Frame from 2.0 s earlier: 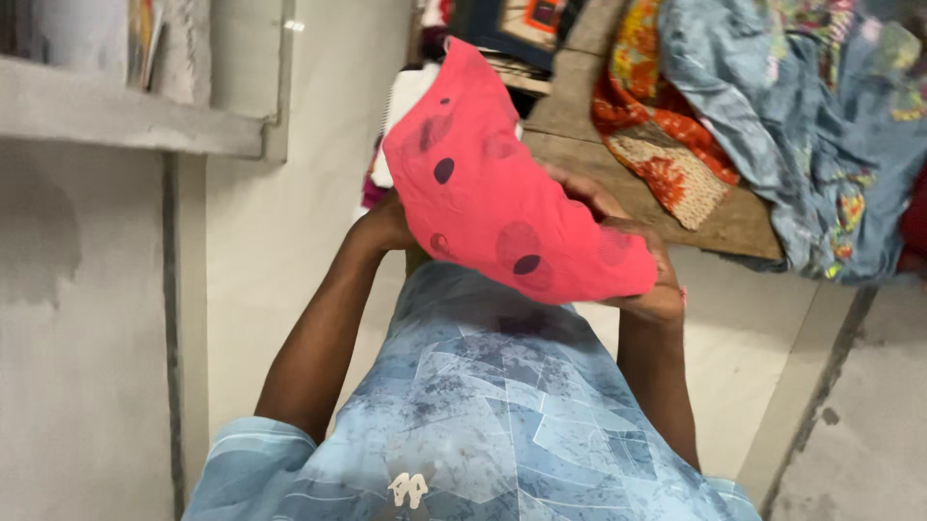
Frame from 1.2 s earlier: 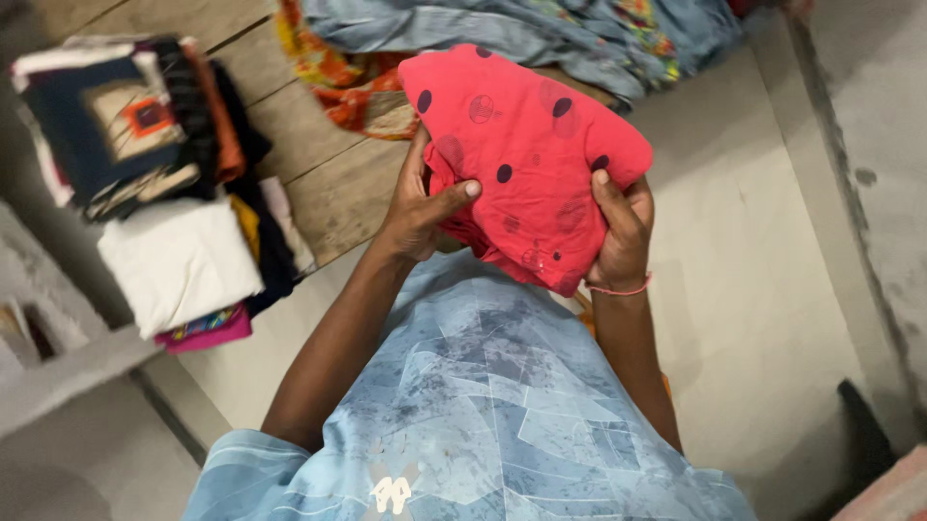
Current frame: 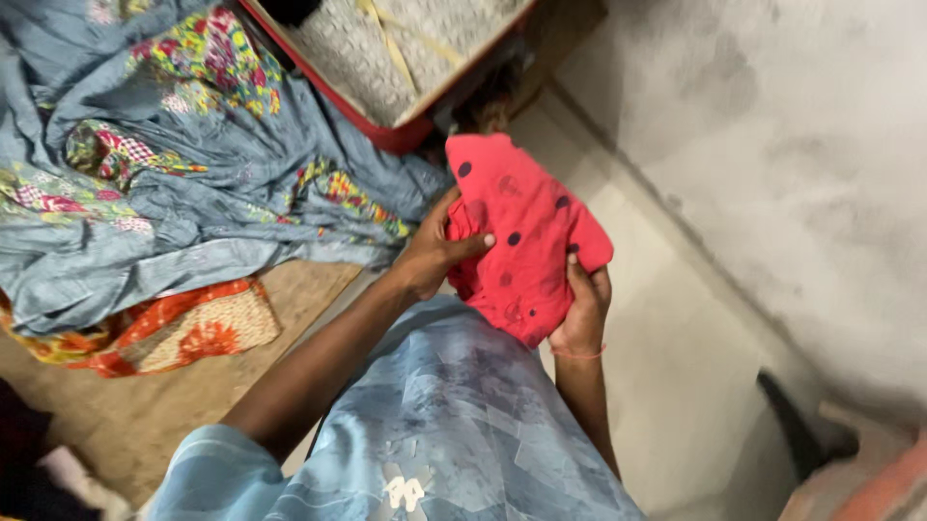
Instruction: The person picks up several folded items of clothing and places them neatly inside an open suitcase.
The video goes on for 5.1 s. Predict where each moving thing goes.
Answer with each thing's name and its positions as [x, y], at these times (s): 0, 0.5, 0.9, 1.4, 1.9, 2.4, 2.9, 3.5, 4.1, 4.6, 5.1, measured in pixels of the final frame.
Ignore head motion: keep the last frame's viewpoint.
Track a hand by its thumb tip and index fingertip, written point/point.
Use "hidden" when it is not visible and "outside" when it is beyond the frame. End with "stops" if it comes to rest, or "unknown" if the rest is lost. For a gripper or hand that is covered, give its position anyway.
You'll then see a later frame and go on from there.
red polka-dot garment: [521, 236] [559, 127] [482, 42] outside outside outside outside outside stops
left hand: [493, 241]/[485, 182] [542, 136]/[504, 86] [449, 41]/[416, 19] outside outside outside outside [402, 19]/outside [444, 82]/[408, 54] [527, 188]/[485, 179] [491, 393]/[448, 404]
right hand: [573, 257]/[575, 231] [622, 105]/[612, 84] [526, 10]/outside outside outside outside outside outside [433, 70]/[405, 62] [505, 181]/[476, 179] [461, 374]/[437, 373]

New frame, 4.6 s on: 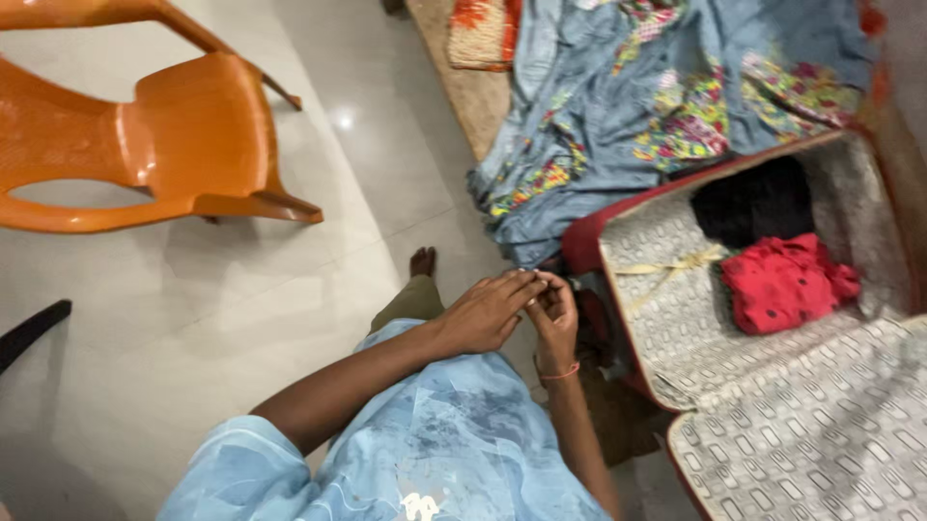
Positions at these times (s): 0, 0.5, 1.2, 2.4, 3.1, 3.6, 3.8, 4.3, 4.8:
left hand: [516, 315]/[539, 280] [343, 202]/[356, 153] [255, 46]/outside outside outside outside outside outside outside
right hand: [528, 298]/[538, 275] [368, 186]/[379, 164] [286, 28]/[291, 12] outside outside outside outside outside outside

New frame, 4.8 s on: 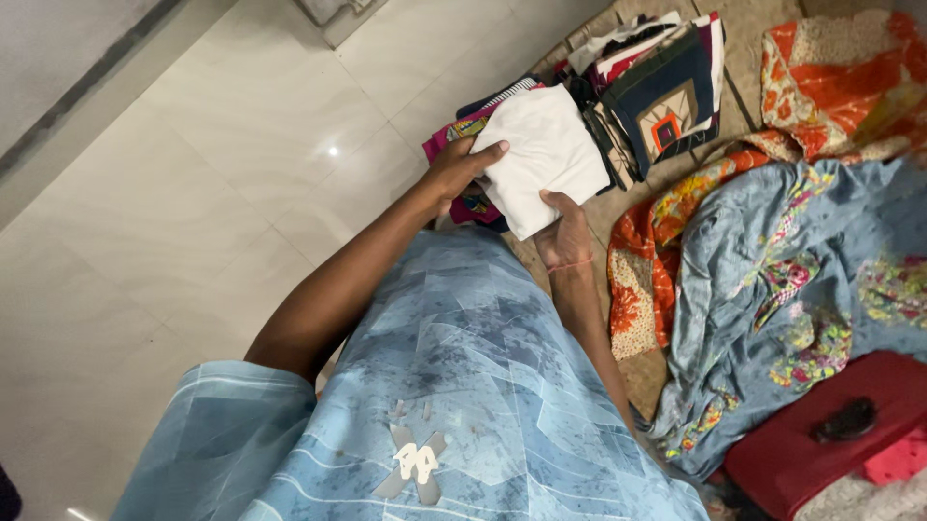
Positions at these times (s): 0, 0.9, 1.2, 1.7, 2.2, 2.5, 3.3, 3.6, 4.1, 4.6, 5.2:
folded white garment: [540, 158] [550, 212] [575, 269] [615, 323] [643, 408] [657, 454] outside outside outside outside outside
left hand: [505, 147]/[503, 151] [514, 186]/[526, 156] [558, 261]/[559, 214] [601, 343]/[621, 293] [641, 434]/[657, 390] [667, 472]/[691, 440] outside outside outside outside outside/[863, 511]
right hand: [547, 193]/[548, 170] [544, 265]/[558, 236] [577, 315]/[598, 274] [629, 387]/[667, 353] [664, 483]/[701, 456] outside/[707, 508] outside outside outside outside outside

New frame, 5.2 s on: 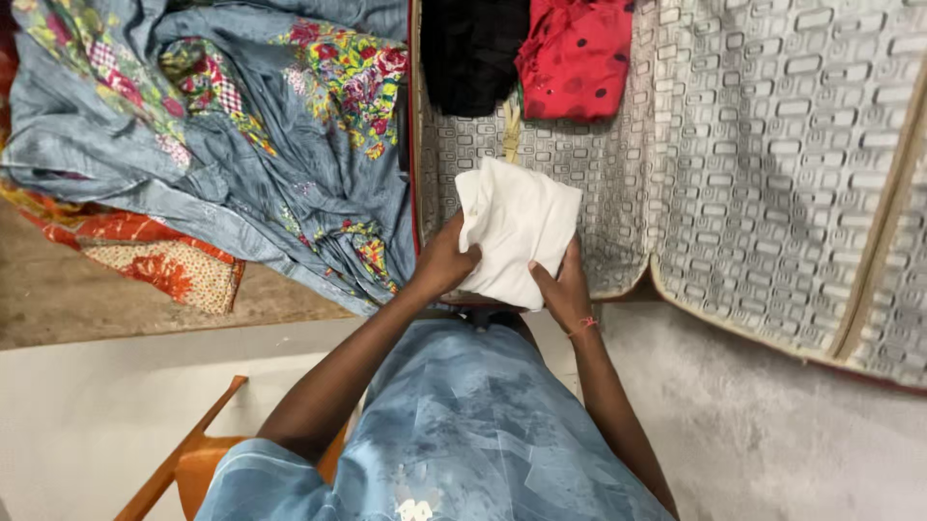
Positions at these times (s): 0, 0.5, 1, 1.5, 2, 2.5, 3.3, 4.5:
folded white garment: [517, 232] [509, 104] [488, 33] [481, 53] stops
left hand: [479, 252]/[473, 213] [477, 127]/[461, 85] [458, 57]/[427, 24] [482, 177]/[467, 130] [443, 274]/[437, 225] [451, 362]/[423, 326] [361, 500]/[300, 509] outside
right hand: [534, 267]/[562, 226] [534, 126]/[554, 79] [515, 72]/[539, 12] [513, 196]/[531, 149] [495, 271]/[508, 219] [490, 356]/[486, 308] [369, 493]/[325, 486] outside

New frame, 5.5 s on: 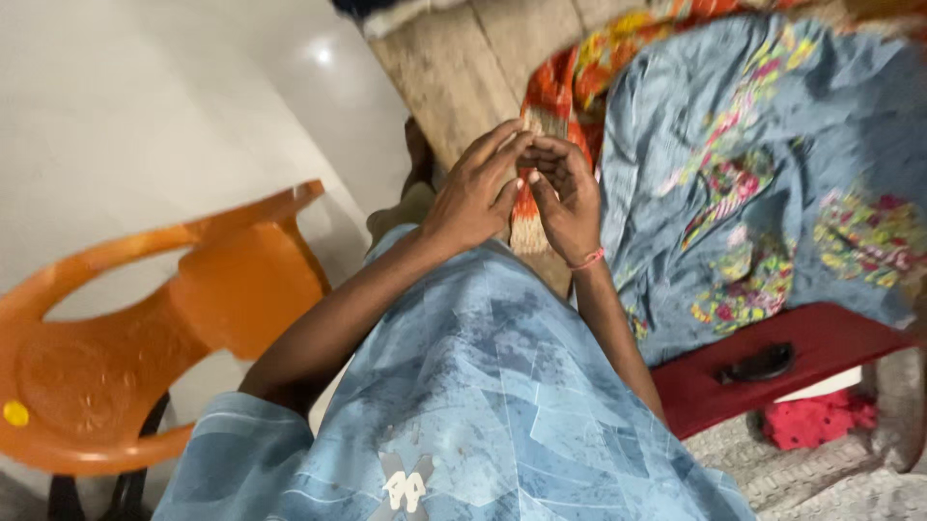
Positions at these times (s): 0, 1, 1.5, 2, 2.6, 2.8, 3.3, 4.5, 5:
navy cloth with beige and orange squares: hidden outside outside outside outside outside outside [565, 250] [589, 404]
left hand: [515, 184]/[531, 126] outside outside outside outside outside outside [527, 214]/[549, 130] [553, 346]/[621, 317]
right hand: [528, 172]/[536, 140] outside outside outside outside outside outside [608, 280]/[627, 276] [585, 420]/[613, 419]

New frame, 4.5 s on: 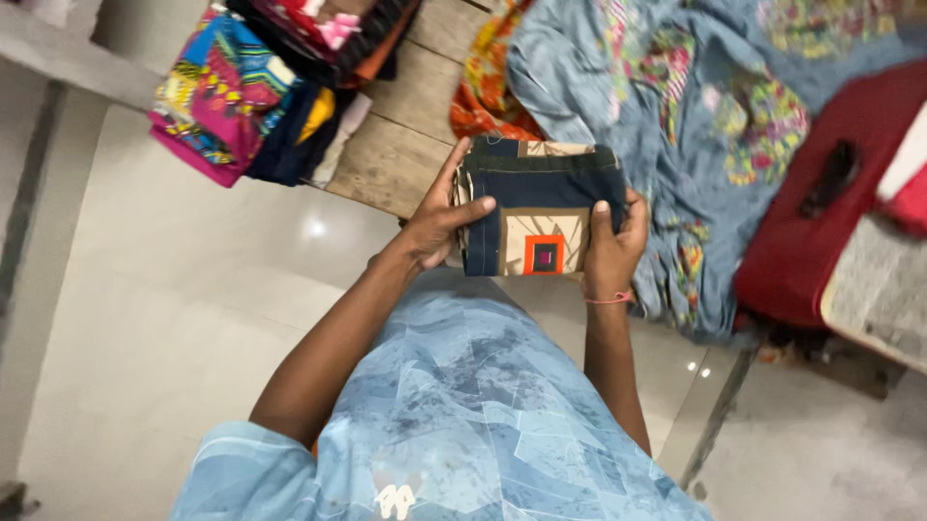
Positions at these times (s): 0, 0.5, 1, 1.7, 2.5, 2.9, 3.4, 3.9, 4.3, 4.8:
navy cloth with beige and orange squares: [539, 207] [646, 301] [835, 389] outside outside outside outside outside stops
left hand: [491, 204]/[466, 141] [608, 288]/[638, 224] [854, 354]/outside outside outside outside outside outside outside outside
right hand: [600, 204]/[612, 190] [691, 330]/[716, 312] [824, 430]/[849, 435] outside outside outside [916, 226]/[908, 225] [917, 230]/[903, 228] outside outside

